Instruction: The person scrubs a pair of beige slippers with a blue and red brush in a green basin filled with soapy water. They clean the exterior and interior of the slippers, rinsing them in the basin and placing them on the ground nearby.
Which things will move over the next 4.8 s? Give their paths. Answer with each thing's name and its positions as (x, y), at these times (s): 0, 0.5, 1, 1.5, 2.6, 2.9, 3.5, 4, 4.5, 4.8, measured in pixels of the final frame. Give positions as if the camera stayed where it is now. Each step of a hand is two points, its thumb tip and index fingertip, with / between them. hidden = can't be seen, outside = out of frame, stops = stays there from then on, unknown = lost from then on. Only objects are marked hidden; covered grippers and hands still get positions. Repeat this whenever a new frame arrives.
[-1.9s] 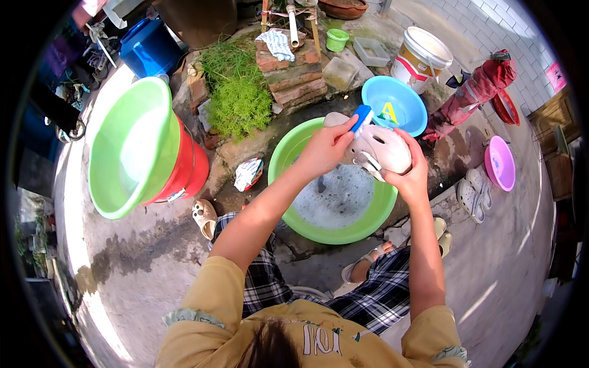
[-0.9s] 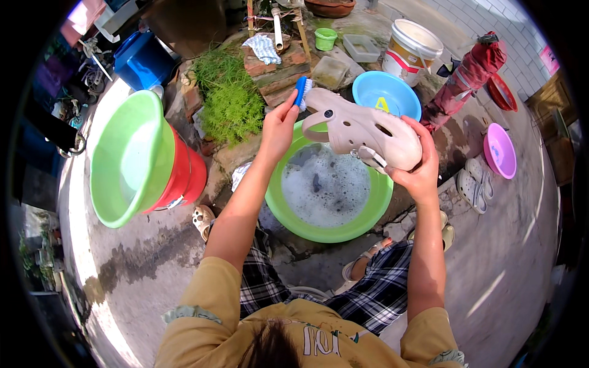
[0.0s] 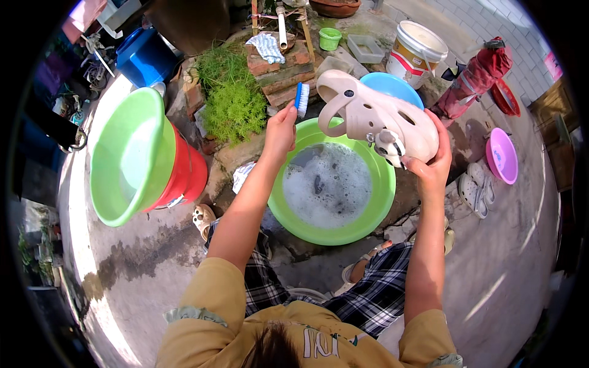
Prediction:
beige clog slipper with cartoon eyes: (377, 118) (369, 134) (361, 147) (364, 160) (351, 158) (350, 165) (344, 148) (352, 146) (375, 144) (386, 155)
blue and red scrub brush: (301, 103) (322, 107) (345, 124) (360, 142) (344, 126) (348, 130) (312, 110) (332, 114) (353, 127) (351, 146)
left hand: (294, 110)/(299, 103) (322, 122)/(319, 107) (340, 138)/(339, 120) (350, 154)/(351, 134) (344, 143)/(339, 142) (347, 148)/(341, 157) (312, 115)/(310, 133) (338, 131)/(329, 143) (346, 146)/(343, 120) (352, 164)/(352, 137)
right hand: (405, 159)/(424, 112) (383, 162)/(398, 118) (363, 166)/(378, 119) (357, 169)/(384, 121) (352, 175)/(375, 118) (356, 178)/(373, 117) (384, 138)/(376, 142) (378, 142)/(367, 153) (362, 148)/(360, 149) (359, 150)/(352, 157)

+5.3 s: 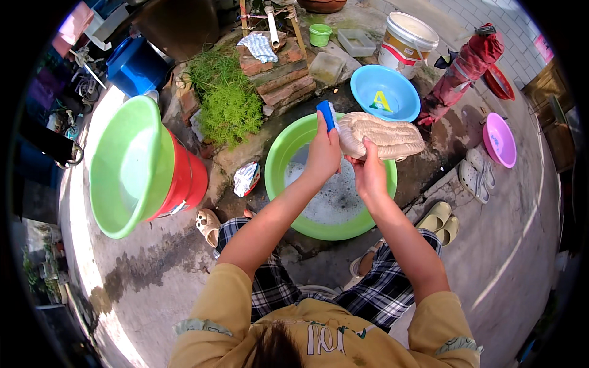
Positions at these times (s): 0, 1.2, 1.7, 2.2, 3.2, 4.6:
beige clog slipper with cartoon eyes: (380, 136) (395, 137) (388, 143) (373, 133) (383, 133) (382, 133)
blue and red scrub brush: (327, 120) (351, 137) (375, 145) (356, 120) (349, 136) (360, 140)
left hand: (342, 139)/(325, 119) (355, 157)/(343, 129) (364, 160)/(362, 129) (352, 143)/(350, 114) (349, 150)/(341, 128) (354, 149)/(348, 127)
right hand: (370, 139)/(356, 139) (381, 133)/(367, 136) (385, 133)/(363, 134) (389, 129)/(375, 132) (391, 135)/(379, 138) (398, 131)/(385, 131)

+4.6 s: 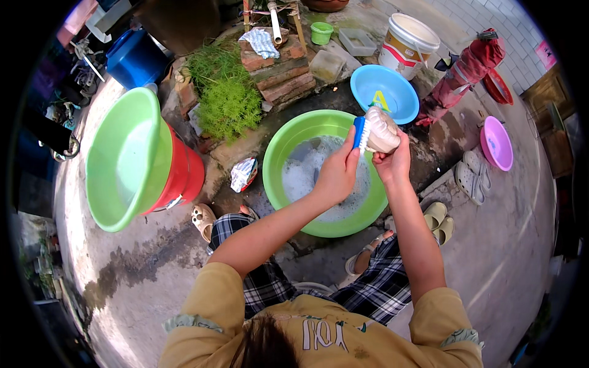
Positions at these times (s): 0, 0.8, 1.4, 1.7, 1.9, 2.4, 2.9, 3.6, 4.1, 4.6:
beige clog slipper with cartoon eyes: (382, 131) (362, 124) (374, 130) (378, 115) (381, 118) (386, 118) (361, 123) (367, 130) stops
blue and red scrub brush: (360, 137) (386, 144) (364, 120) (376, 135) (363, 119) (367, 126) (383, 134) (361, 115) (358, 110) (308, 89)
left hand: (353, 146)/(349, 123) (371, 158)/(384, 130) (352, 139)/(360, 112) (357, 150)/(373, 124) (353, 141)/(359, 112) (355, 142)/(356, 112) (361, 143)/(367, 112) (347, 129)/(350, 100) (346, 126)/(346, 98) (320, 107)/(315, 82)
right hand: (397, 130)/(384, 130) (396, 127)/(381, 129) (399, 126)/(382, 118) (401, 123)/(388, 119) (397, 126)/(387, 119) (408, 124)/(396, 115) (401, 129)/(383, 124) (403, 130)/(380, 123) (407, 127)/(384, 117) (409, 127)/(383, 116)

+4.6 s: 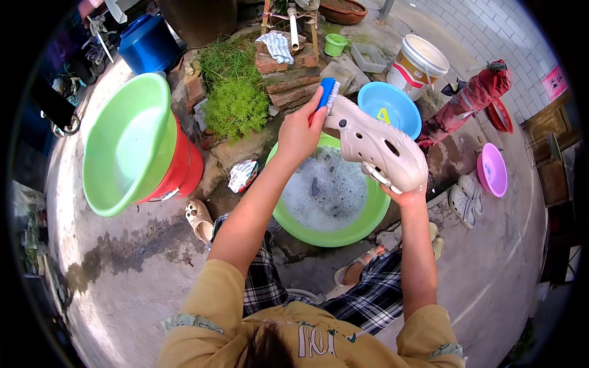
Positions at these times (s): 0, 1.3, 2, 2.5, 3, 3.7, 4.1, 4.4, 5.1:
beige clog slipper with cartoon eyes: (377, 144) (383, 137) (372, 157) (364, 176) (377, 179) (380, 176) (376, 178) (384, 166) (376, 170)
blue and red scrub brush: (325, 99) (381, 139) (346, 121) (345, 132) (371, 148) (370, 151) (369, 145) (370, 166) (369, 156)
left hand: (334, 119)/(332, 94) (370, 154)/(374, 126) (359, 139)/(355, 127) (355, 139)/(358, 149) (363, 169)/(364, 138) (366, 165)/(365, 141) (368, 164)/(361, 137) (368, 177)/(355, 152) (369, 172)/(359, 139)
right hand: (415, 147)/(391, 135) (407, 142)/(398, 147) (407, 146)/(412, 164) (390, 144)/(377, 153) (384, 146)/(383, 150) (387, 148)/(386, 154) (383, 149)/(383, 163) (384, 148)/(384, 161) (380, 151)/(380, 161)

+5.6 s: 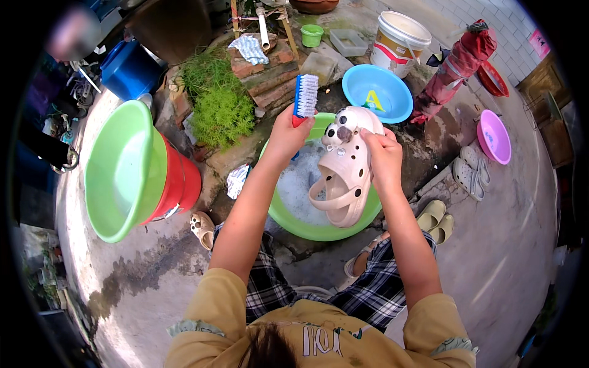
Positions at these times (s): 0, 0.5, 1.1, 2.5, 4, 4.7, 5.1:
beige clog slipper with cartoon eyes: (348, 165) (333, 164) (339, 167) (390, 134) (367, 154) (366, 156) (374, 148)
blue and red scrub brush: (305, 102) (334, 121) (301, 111) (374, 136) (351, 124) (349, 124) (372, 149)
left hand: (317, 121)/(316, 112) (333, 152)/(338, 122) (327, 129)/(326, 109) (377, 154)/(366, 124) (350, 146)/(348, 120) (346, 141)/(342, 116) (361, 165)/(368, 140)
right hand: (362, 133)/(362, 144) (354, 138)/(347, 143) (347, 156)/(344, 143) (384, 139)/(389, 134) (362, 139)/(367, 135) (375, 127)/(375, 139) (386, 120)/(382, 134)

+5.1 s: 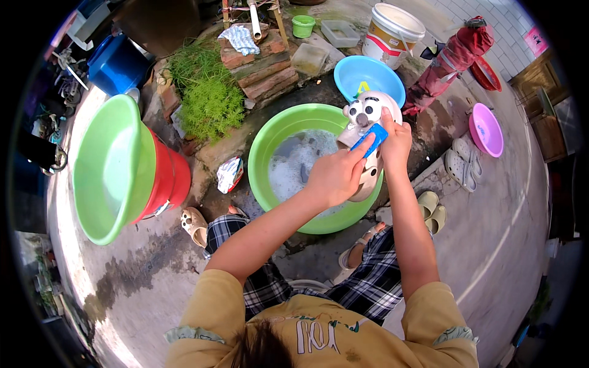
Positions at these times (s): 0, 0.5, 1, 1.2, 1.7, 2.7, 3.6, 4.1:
beige clog slipper with cartoon eyes: (370, 140) (378, 127) (365, 125) (362, 125) (350, 140) (376, 156) (361, 136) (358, 142)
blue and red scrub brush: (370, 142) (359, 130) (331, 126) (334, 131) (321, 118) (349, 118) (327, 105) (361, 118)
left hand: (359, 158)/(366, 132) (354, 149)/(352, 124) (343, 141)/(326, 123) (339, 139)/(323, 127) (323, 120)/(330, 117) (341, 139)/(334, 108) (321, 119)/(318, 99) (345, 139)/(347, 115)
right hand: (384, 112)/(379, 126) (393, 115)/(390, 127) (368, 122)/(373, 132) (364, 124)/(369, 131) (371, 121)/(370, 124) (383, 118)/(366, 115) (381, 128)/(377, 127) (352, 145)/(360, 139)

